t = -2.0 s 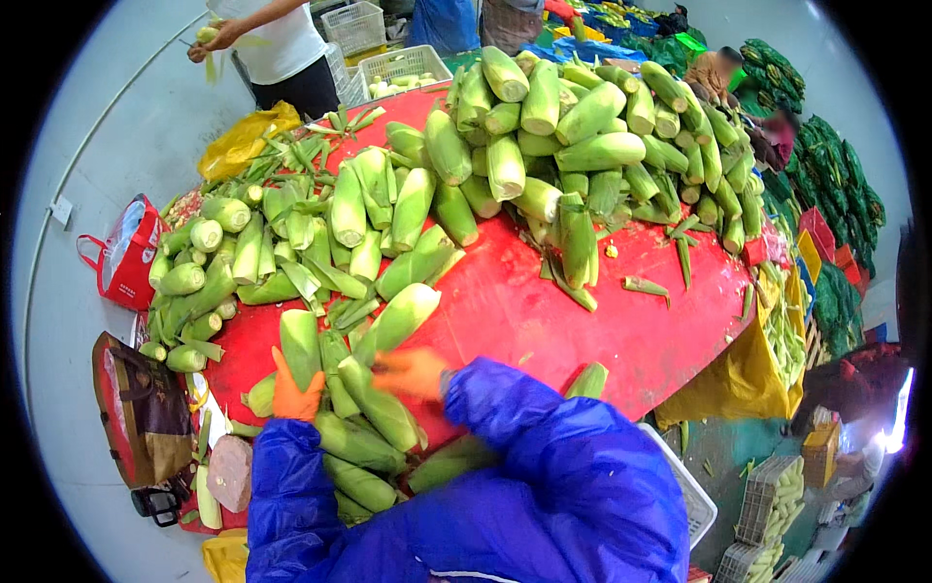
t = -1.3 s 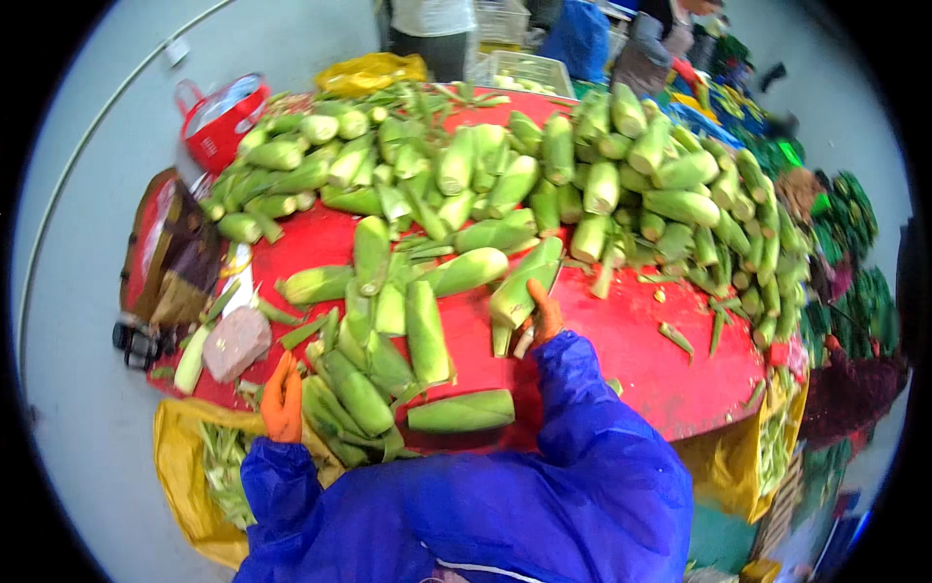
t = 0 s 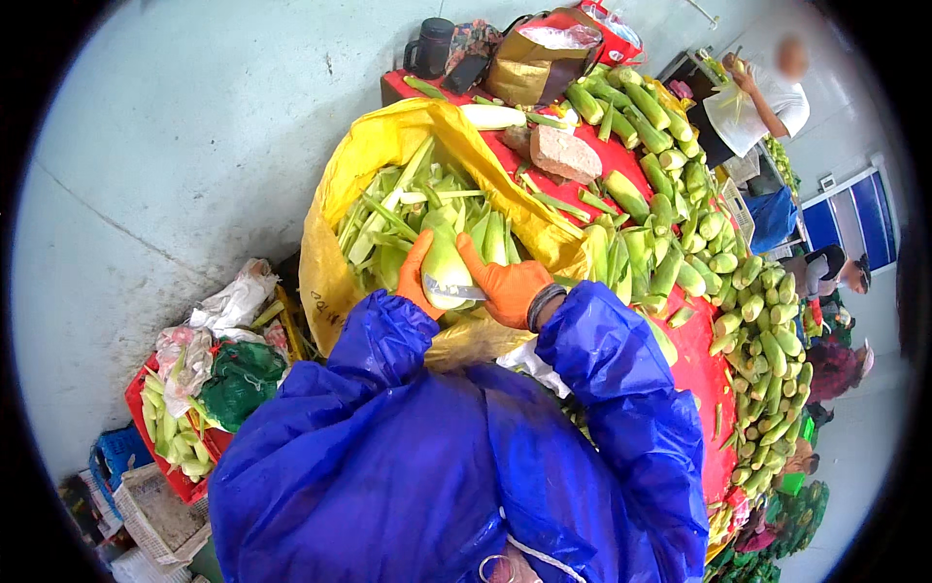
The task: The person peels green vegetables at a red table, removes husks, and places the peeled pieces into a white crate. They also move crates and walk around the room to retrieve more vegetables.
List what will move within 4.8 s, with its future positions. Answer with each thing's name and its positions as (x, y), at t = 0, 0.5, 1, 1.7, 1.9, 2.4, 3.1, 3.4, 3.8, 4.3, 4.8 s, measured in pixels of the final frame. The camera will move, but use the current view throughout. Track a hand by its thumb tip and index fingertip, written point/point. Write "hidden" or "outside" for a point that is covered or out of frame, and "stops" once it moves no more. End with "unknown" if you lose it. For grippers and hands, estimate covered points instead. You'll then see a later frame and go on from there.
small curved knife: (460, 291) (447, 293) (454, 272) hidden hidden hidden (454, 223) (463, 290) (421, 210) (452, 210) hidden
green ear of corn: (444, 265) (433, 277) (411, 276) (377, 262) (411, 250) (417, 267) (395, 214) (379, 205) (382, 222) (393, 234) (379, 214)
left hand: (422, 238)/(449, 233) (416, 245)/(438, 243) (394, 254)/(418, 251) (365, 222)/(407, 240) (393, 214)/(426, 240) (414, 235)/(433, 245) (405, 216)/(419, 206) (360, 176)/(391, 186) (378, 205)/(403, 198) (394, 230)/(409, 195) (391, 233)/(393, 189)
right hand: (492, 295)/(467, 236) (472, 296)/(450, 241) (432, 298)/(435, 249) (557, 237)/(544, 236) (428, 246)/(427, 254) (434, 270)/(435, 275) (417, 243)/(414, 245) (505, 248)/(499, 249) (387, 216)/(401, 212) (416, 232)/(422, 236) (487, 218)/(498, 223)

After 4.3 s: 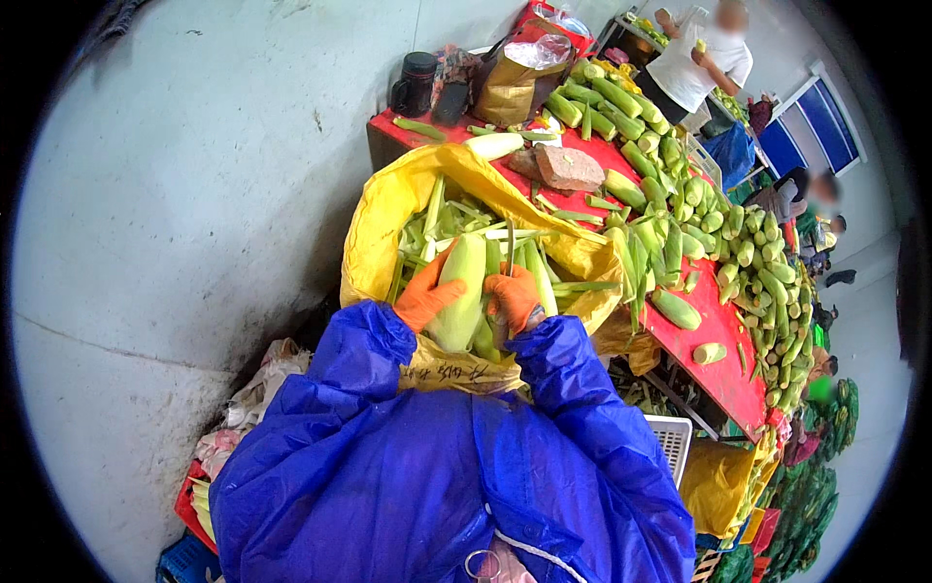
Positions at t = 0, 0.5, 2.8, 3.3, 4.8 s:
small curved knife: (510, 255) hidden (474, 331) (463, 330) hidden
green ear of corn: (460, 291) (445, 277) (473, 328) (472, 329) (670, 433)
left hand: (466, 289)/(463, 249) (465, 293)/(451, 248) (484, 350)/(472, 326) (482, 355)/(477, 335) (577, 296)/(572, 268)
right hand: (482, 283)/(486, 286) (536, 253)/(541, 253) (494, 342)/(495, 332) (485, 341)/(479, 325) (675, 431)/(669, 440)

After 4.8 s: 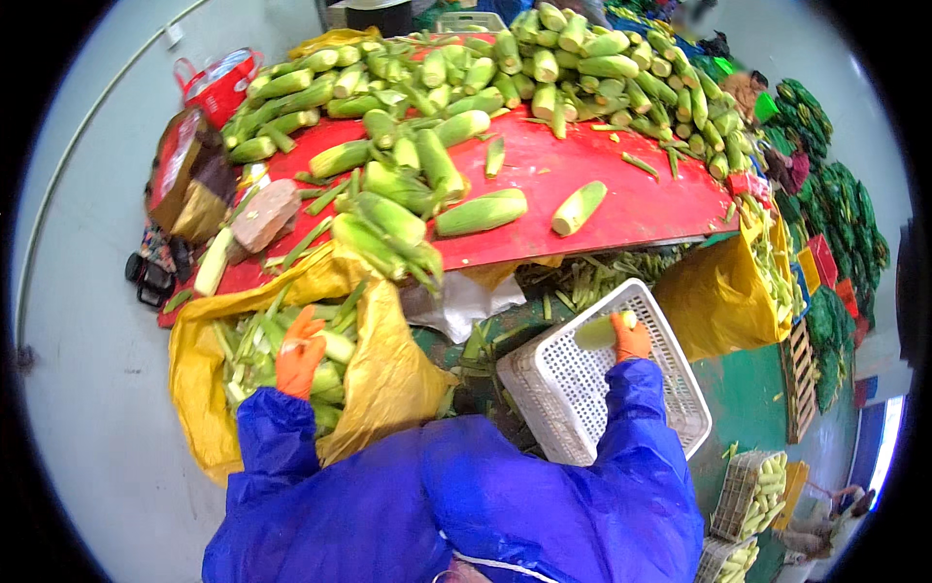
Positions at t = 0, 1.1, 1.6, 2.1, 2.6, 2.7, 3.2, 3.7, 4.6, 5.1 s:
small curved knife: hidden hidden hidden hidden hidden hidden (564, 252) (337, 365) (285, 404) (279, 388)
white plastic crate: (612, 376) (616, 351) (615, 346) (611, 353) (616, 337) (593, 298) stops
green ear of corn: (601, 329) hidden (557, 362) (557, 362) hidden hidden hidden hidden hidden hidden
short pale ear of corn: (578, 207) (578, 207) (578, 207) (578, 207) (578, 207) (578, 207) (563, 204) (295, 352) (295, 414) (286, 424)
left hand: (322, 342)/(309, 313) (362, 366)/(358, 348) (355, 367)/(352, 349) (368, 376)/(369, 356) (359, 366)/(361, 345) (354, 350)/(355, 331) (369, 298)/(368, 278) (279, 357)/(290, 328) (273, 408)/(281, 384) (265, 426)/(271, 395)
right hand: (612, 317)/(619, 324) (541, 312)/(548, 321) (584, 315)/(579, 321) (555, 385)/(557, 384) (571, 349)/(576, 345) (591, 306)/(600, 300) (565, 203)/(553, 213) (370, 350)/(310, 316) (297, 420)/(271, 395) (277, 339)/(281, 333)

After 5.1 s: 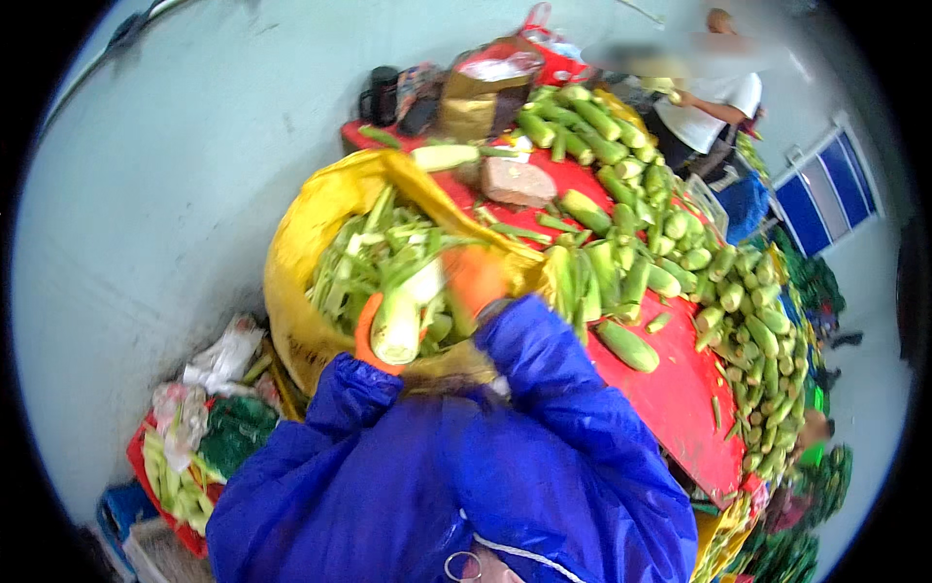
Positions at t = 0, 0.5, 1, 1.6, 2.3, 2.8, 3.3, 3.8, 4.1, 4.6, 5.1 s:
small curved knife: (431, 297) (442, 284) (435, 263) (427, 237) (541, 235) (500, 202) (621, 244) hidden hidden hidden (498, 311)
short pale ear of corn: (398, 321) (411, 303) (434, 305) (379, 286) (355, 263) (433, 245) (547, 259) (608, 483) hidden hidden hidden
plump green ear of corn: (626, 347) (626, 347) (626, 347) (626, 347) (626, 347) (626, 347) (626, 347) (626, 347) (626, 347) (639, 330) (461, 286)
left hand: (371, 299)/(403, 288) (404, 283)/(414, 282) (424, 288)/(430, 283) (391, 265)/(397, 251) (351, 255)/(342, 228) (423, 293)/(383, 223) (436, 301)/(455, 288) (455, 257)/(458, 222) (515, 309)/(520, 285) (502, 292)/(499, 270) (436, 258)/(473, 260)
right hand: (449, 263)/(453, 262) (415, 297)/(421, 310) (469, 314)/(458, 296) (418, 279)/(411, 283) (511, 233)/(514, 227) (454, 228)/(444, 199) (584, 250)/(573, 234) (619, 469)/(622, 478) (643, 377)/(657, 370) (638, 328)/(644, 315) (514, 317)/(509, 257)

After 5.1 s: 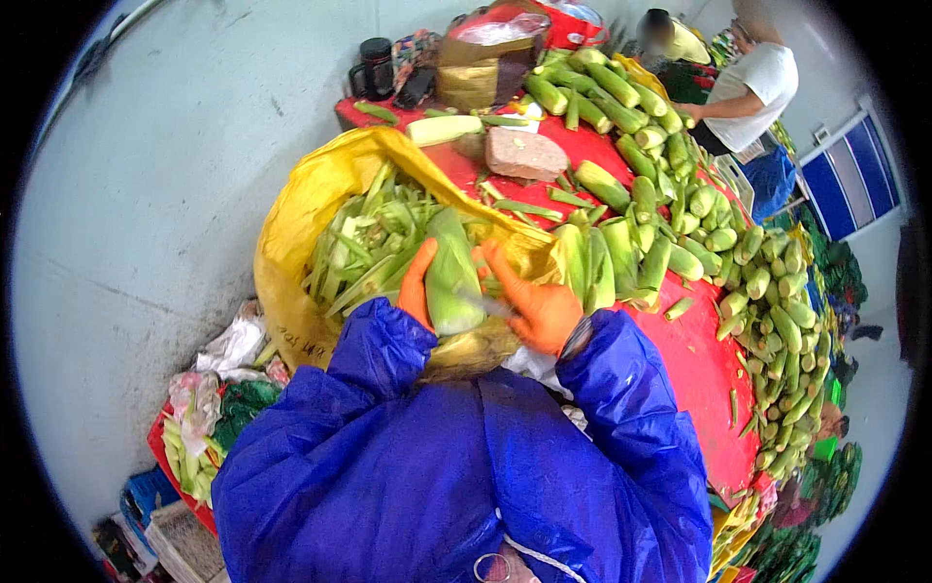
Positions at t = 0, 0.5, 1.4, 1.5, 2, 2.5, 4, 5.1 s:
small curved knife: (488, 305) (426, 285) (428, 268) (428, 266) (429, 257) (436, 251) hidden (547, 275)
plump green ear of corn: (453, 273) (419, 284) (365, 307) (372, 298) (402, 303) (385, 267) (630, 457) hidden
leafy green ear of corn: (599, 270) (599, 270) (599, 270) (599, 270) (599, 270) (599, 270) (599, 270) (463, 243)
left hand: (423, 245)/(466, 244) (386, 262)/(415, 249) (329, 281)/(384, 267) (326, 276)/(389, 261) (392, 280)/(406, 267) (399, 277)/(381, 246) (497, 272)/(503, 253) (440, 226)/(478, 221)
right hand: (507, 309)/(498, 244) (446, 307)/(432, 250) (499, 187)/(492, 210) (398, 264)/(401, 278) (419, 295)/(418, 296) (417, 285)/(414, 286) (646, 443)/(651, 444) (529, 290)/(514, 261)

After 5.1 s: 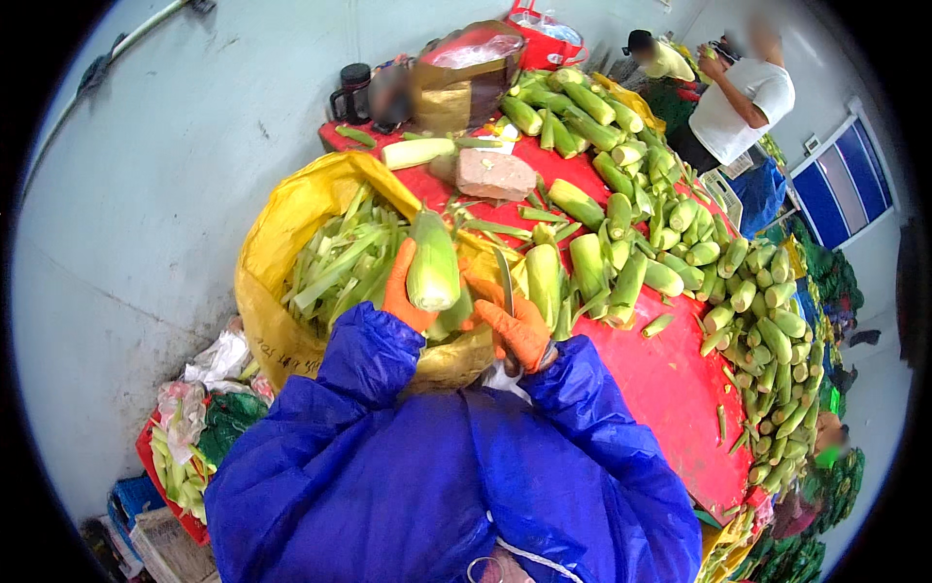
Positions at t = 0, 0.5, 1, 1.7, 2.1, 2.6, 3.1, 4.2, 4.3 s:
small curved knife: (505, 291) (400, 311) (367, 310) (382, 291) (391, 280) (412, 281) (388, 274) hidden hidden
leafy green ear of corn: (433, 262) (394, 293) (365, 306) (334, 303) (364, 313) (372, 312) (368, 292) (311, 283) (313, 283)
left hand: (404, 244)/(443, 240) (377, 280)/(395, 264) (346, 275)/(368, 275) (304, 291)/(349, 281) (352, 297)/(366, 284) (355, 302)/(359, 271) (379, 315)/(357, 265) (280, 250)/(307, 232) (286, 251)/(313, 233)
right hand: (484, 306)/(475, 278) (435, 310)/(399, 248) (363, 324)/(360, 273) (371, 278)/(375, 293) (370, 317)/(379, 315) (395, 307)/(394, 309) (375, 294)/(382, 291) (418, 257)/(436, 244) (402, 258)/(426, 234)

